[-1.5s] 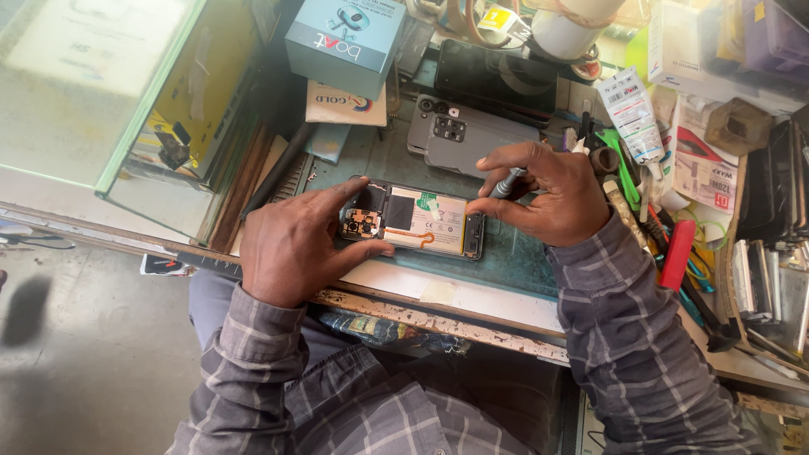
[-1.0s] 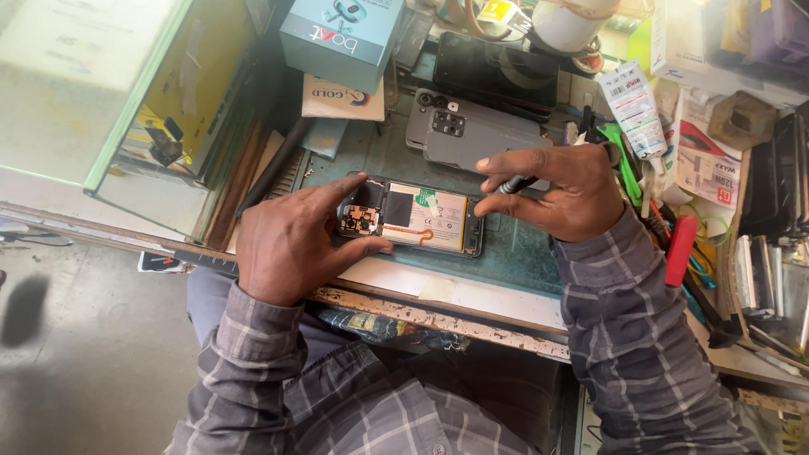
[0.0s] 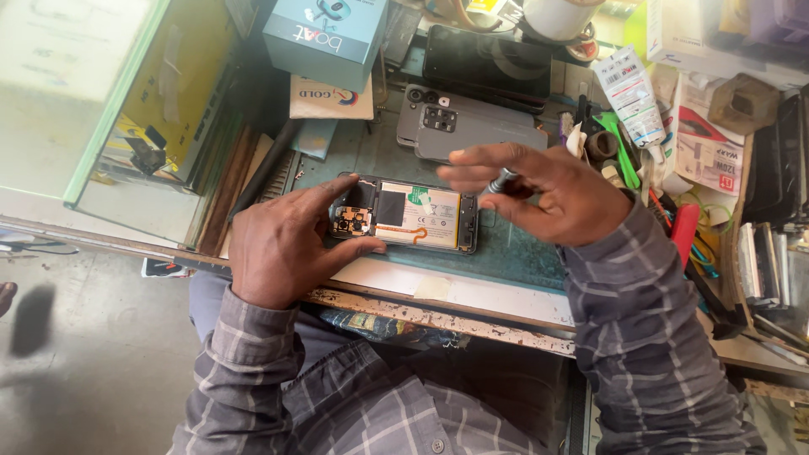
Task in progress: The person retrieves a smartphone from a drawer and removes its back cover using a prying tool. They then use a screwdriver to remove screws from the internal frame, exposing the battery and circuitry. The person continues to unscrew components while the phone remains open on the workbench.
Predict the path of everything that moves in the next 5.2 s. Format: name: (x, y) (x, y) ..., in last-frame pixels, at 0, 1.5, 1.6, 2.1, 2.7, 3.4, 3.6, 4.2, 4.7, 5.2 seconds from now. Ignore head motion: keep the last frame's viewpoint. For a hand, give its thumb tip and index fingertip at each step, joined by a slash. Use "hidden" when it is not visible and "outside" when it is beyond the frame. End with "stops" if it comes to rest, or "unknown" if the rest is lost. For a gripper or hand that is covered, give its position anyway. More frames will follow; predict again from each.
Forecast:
grey precision screwdriver: (498, 185) (490, 187) (491, 183) (490, 187) (496, 172) (542, 105) (546, 105) (494, 154) (480, 188) (500, 198)
right hand: (485, 206)/(456, 161) (499, 191)/(463, 148) (499, 192)/(464, 152) (504, 191)/(460, 163) (490, 196)/(469, 121) (522, 106)/(533, 101) (533, 97)/(538, 97) (485, 183)/(481, 130) (472, 212)/(449, 160) (478, 219)/(453, 188)

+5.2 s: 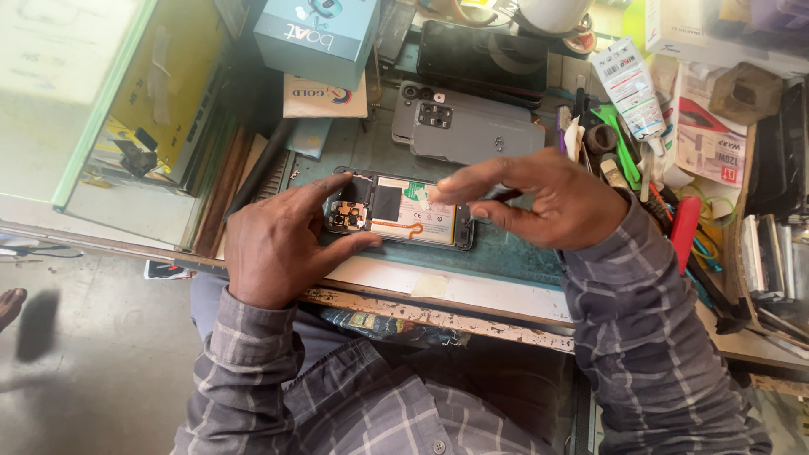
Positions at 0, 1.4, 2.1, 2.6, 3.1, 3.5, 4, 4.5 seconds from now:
grey precision screwdriver: (498, 196) (485, 188) (484, 193) (483, 203) (485, 193) (496, 177) stops
right hand: (476, 217)/(450, 186) (487, 204)/(443, 155) (501, 198)/(446, 156) (494, 205)/(445, 183) (476, 222)/(444, 144) (488, 204)/(482, 103) (484, 206)/(461, 140) (481, 204)/(461, 134)

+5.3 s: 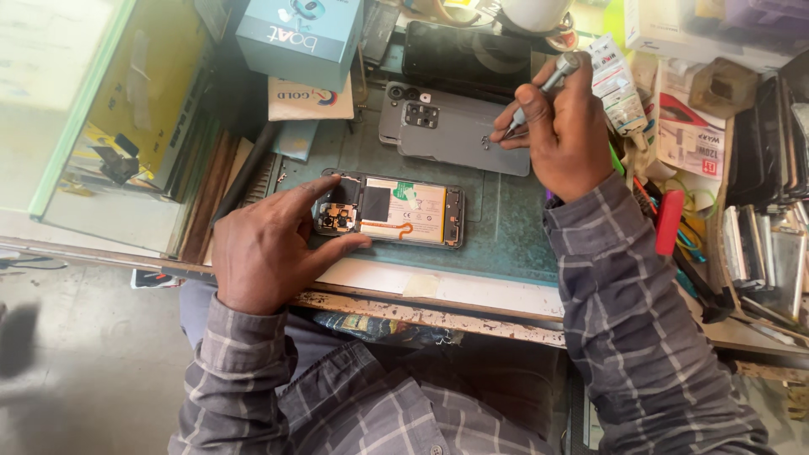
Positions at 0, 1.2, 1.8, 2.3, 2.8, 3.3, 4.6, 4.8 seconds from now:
grey precision screwdriver: (533, 99) (457, 209) (465, 220) (461, 221) (459, 219) (459, 218) (462, 212) (461, 209)
left hand: (366, 244)/(334, 178) (362, 241)/(329, 177) (362, 241)/(330, 178) (362, 242)/(332, 179) (361, 242)/(331, 180) (364, 242)/(333, 178) (374, 244)/(344, 178) (398, 245)/(378, 170)
right hand: (526, 87)/(543, 80) (447, 239)/(428, 196) (471, 245)/(445, 214) (477, 231)/(430, 208) (471, 226)/(425, 195) (476, 213)/(418, 188) (469, 215)/(426, 188) (458, 229)/(426, 180)

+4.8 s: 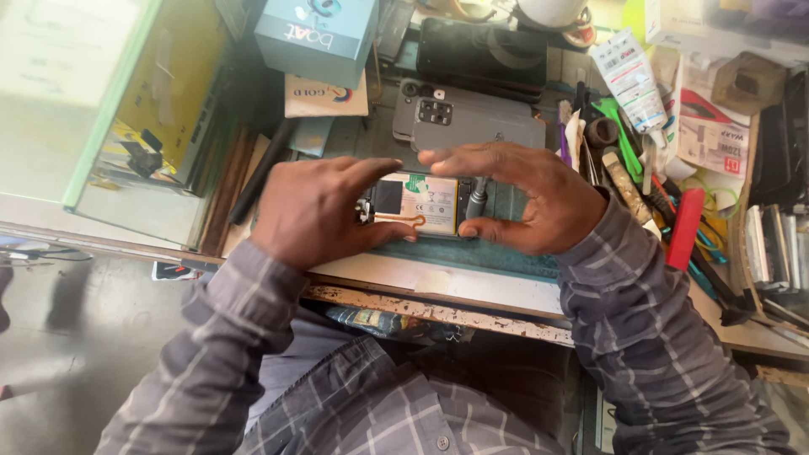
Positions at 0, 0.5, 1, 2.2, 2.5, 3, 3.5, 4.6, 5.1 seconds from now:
opened smartphone with exposed battery: (402, 202) (403, 202) (403, 201) (405, 201) (404, 200) (403, 202) (404, 201) (405, 203) (450, 198)
grey precision screwdriver: (477, 202) (477, 208) (484, 190) (550, 90) (561, 85) (518, 128) (517, 155) (508, 158) (533, 165)
left hand: (412, 239)/(392, 163) (412, 248)/(395, 174) (414, 243)/(396, 169) (413, 244)/(390, 159) (412, 250)/(392, 160) (411, 255)/(397, 163) (408, 256)/(394, 170) (401, 253)/(411, 135) (386, 187)/(367, 163)
right hand: (473, 223)/(442, 173) (500, 213)/(445, 188) (485, 217)/(450, 146) (533, 88)/(543, 76) (544, 81)/(552, 76) (497, 143)/(523, 142) (500, 168)/(520, 159) (476, 170)/(478, 158) (509, 184)/(517, 175)

